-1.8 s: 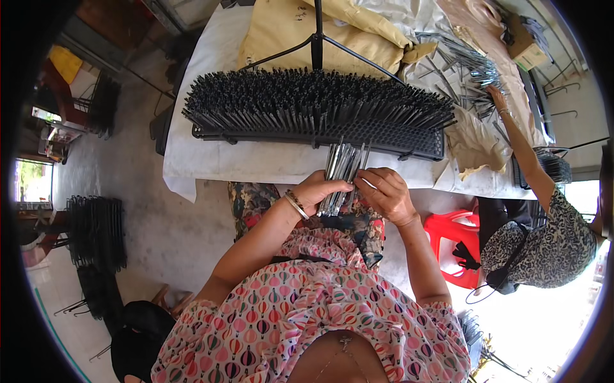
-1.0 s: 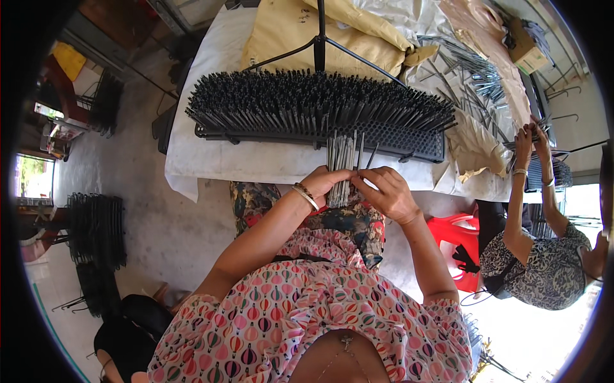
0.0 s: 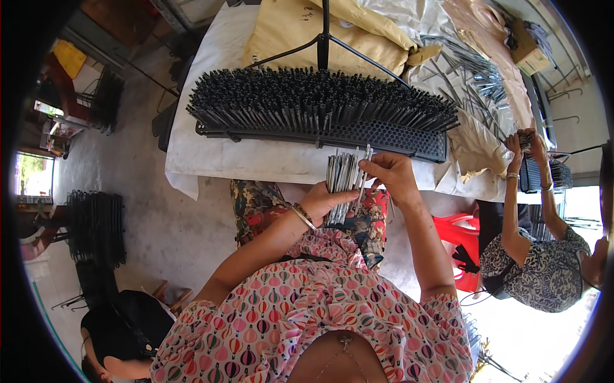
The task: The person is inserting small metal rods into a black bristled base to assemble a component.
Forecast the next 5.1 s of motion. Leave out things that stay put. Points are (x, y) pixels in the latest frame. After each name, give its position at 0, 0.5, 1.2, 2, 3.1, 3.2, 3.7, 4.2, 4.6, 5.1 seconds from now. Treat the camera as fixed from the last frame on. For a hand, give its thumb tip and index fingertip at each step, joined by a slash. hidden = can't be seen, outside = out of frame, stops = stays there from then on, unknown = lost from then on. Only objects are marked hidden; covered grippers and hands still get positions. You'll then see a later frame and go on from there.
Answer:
bundle of metal rods: (340, 185) (341, 184) (340, 188) (329, 190) stops
few thin metal rods: (364, 175) (366, 178) (398, 115) (379, 114) (384, 116) hidden hidden hidden hidden hidden
few thin metal rods: hidden hidden hidden hidden hidden hidden hidden (345, 180) (406, 135) (407, 114)
left hand: (356, 192)/(358, 186) (356, 190)/(358, 188) (355, 194)/(357, 195) (342, 195)/(343, 195) (337, 199)/(342, 195) (335, 198)/(341, 194) (334, 194)/(339, 193) (334, 190)/(341, 191) (338, 194)/(341, 193) (337, 195)/(341, 192)
right hand: (364, 163)/(365, 166) (371, 166)/(372, 168) (405, 113)/(412, 102) (390, 114)/(398, 103) (398, 111)/(399, 102) (397, 125)/(398, 116) (348, 218)/(337, 208) (355, 208)/(347, 196) (422, 132)/(423, 125) (427, 109)/(427, 104)

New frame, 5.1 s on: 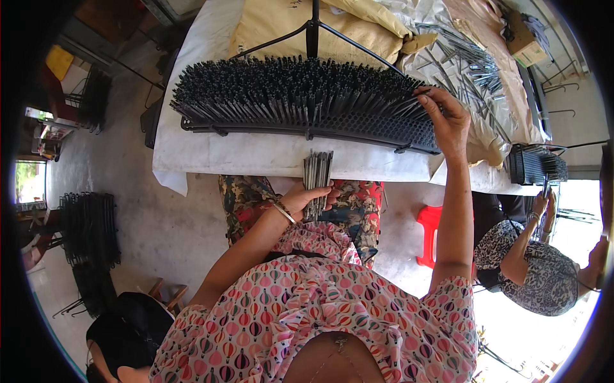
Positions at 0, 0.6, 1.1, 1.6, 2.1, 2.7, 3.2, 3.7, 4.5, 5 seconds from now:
few thin metal rods: hidden hidden hidden hidden (335, 176) (364, 162) (355, 170) (363, 177) (409, 110) (404, 110)
right hand: (422, 99)/(423, 94) (414, 102)/(410, 94) (407, 100)/(406, 89) (402, 105)/(401, 98) (348, 203)/(338, 189) (379, 160)/(379, 153) (379, 157)/(376, 156) (380, 158)/(377, 156) (430, 104)/(429, 95) (420, 106)/(421, 94)

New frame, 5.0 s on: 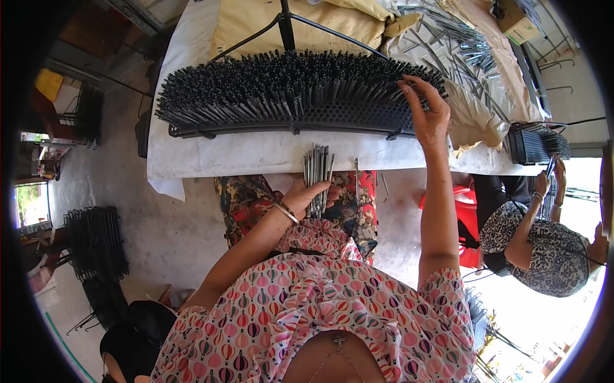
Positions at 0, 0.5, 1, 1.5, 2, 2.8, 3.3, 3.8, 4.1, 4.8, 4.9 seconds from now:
bundle of metal rods: (318, 178) (316, 179) (316, 178) (318, 174) (312, 174) stops
few thin metal rods: hidden hidden hidden hidden hidden hidden (328, 159) (361, 92) (357, 91) hidden hidden
left hand: (326, 181)/(332, 181) (326, 183)/(331, 182) (328, 183)/(332, 179) (332, 179)/(338, 176) (324, 178)/(328, 175) (320, 173)/(328, 171) (317, 171)/(324, 171) (317, 180)/(323, 176) stops
right hand: (406, 89)/(407, 76) (400, 96)/(401, 84) (353, 172)/(362, 161) (416, 106)/(435, 89) (358, 86)/(367, 67) (336, 198)/(322, 182) (337, 189)/(328, 177) (377, 82)/(378, 70) (371, 80)/(372, 67) (350, 90)/(347, 75) (346, 94)/(344, 79)

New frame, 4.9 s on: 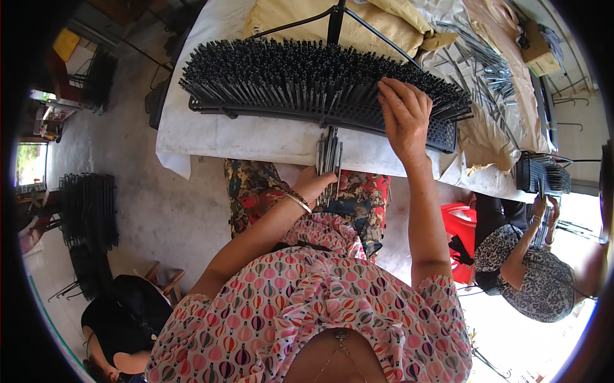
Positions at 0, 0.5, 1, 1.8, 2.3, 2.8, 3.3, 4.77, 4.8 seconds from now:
few thin metal rods: hidden hidden hidden (344, 164) (341, 162) (342, 159) (346, 162) (377, 96) (377, 95)
right hand: (383, 98)/(385, 83) (385, 99)/(388, 91) (388, 115)/(388, 98) (351, 197)/(345, 186) (346, 199)/(340, 186) (347, 200)/(338, 187) (351, 194)/(347, 181) (393, 90)/(396, 82) (393, 90)/(396, 81)

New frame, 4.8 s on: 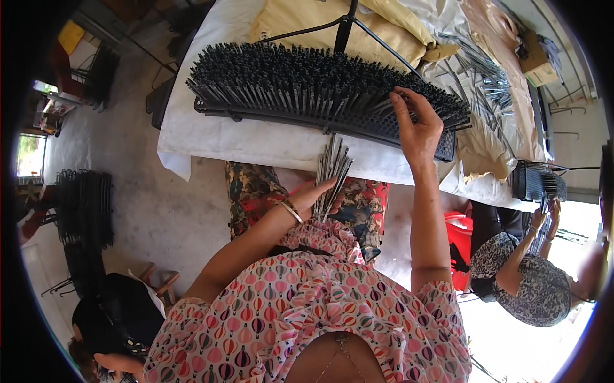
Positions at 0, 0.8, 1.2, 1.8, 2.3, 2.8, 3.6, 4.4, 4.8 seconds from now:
bundle of metal rods: (330, 178) (327, 180) (316, 190) (295, 178) (297, 179) (299, 179) (306, 172) (313, 174) (312, 174)
left hand: (334, 181)/(339, 187) (330, 187)/(335, 188) (315, 199)/(320, 200) (298, 183)/(304, 181) (302, 183)/(307, 183) (303, 184)/(307, 183) (310, 176)/(314, 175) (314, 179)/(321, 176) (317, 178)/(321, 176)
right hand: (396, 99)/(399, 90) (384, 102)/(387, 86) (382, 105)/(382, 89) (336, 177)/(329, 157) (338, 191)/(327, 179) (334, 180)/(325, 167) (331, 183)/(323, 171) (333, 206)/(322, 194) (333, 203)/(322, 192)

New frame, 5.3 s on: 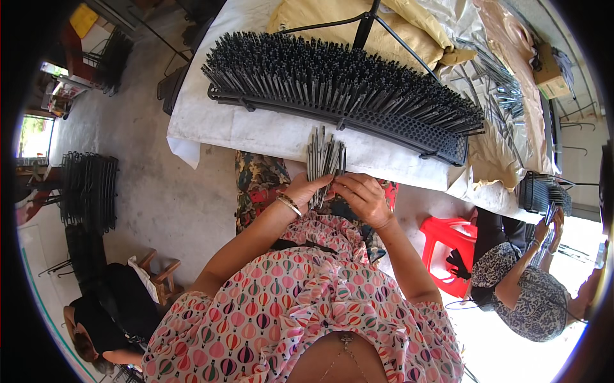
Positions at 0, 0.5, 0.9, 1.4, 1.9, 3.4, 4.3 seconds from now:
few thin metal rods: (342, 165) (369, 143) (385, 105) (367, 100) (360, 107) hidden hidden
few thin metal rods: hidden hidden hidden hidden hidden (348, 176) (346, 159)
right hand: (347, 195)/(339, 185) (387, 141)/(390, 132) (401, 103)/(406, 93) (382, 96)/(385, 82) (380, 110)/(380, 98) (357, 151)/(357, 151) (365, 137)/(367, 135)

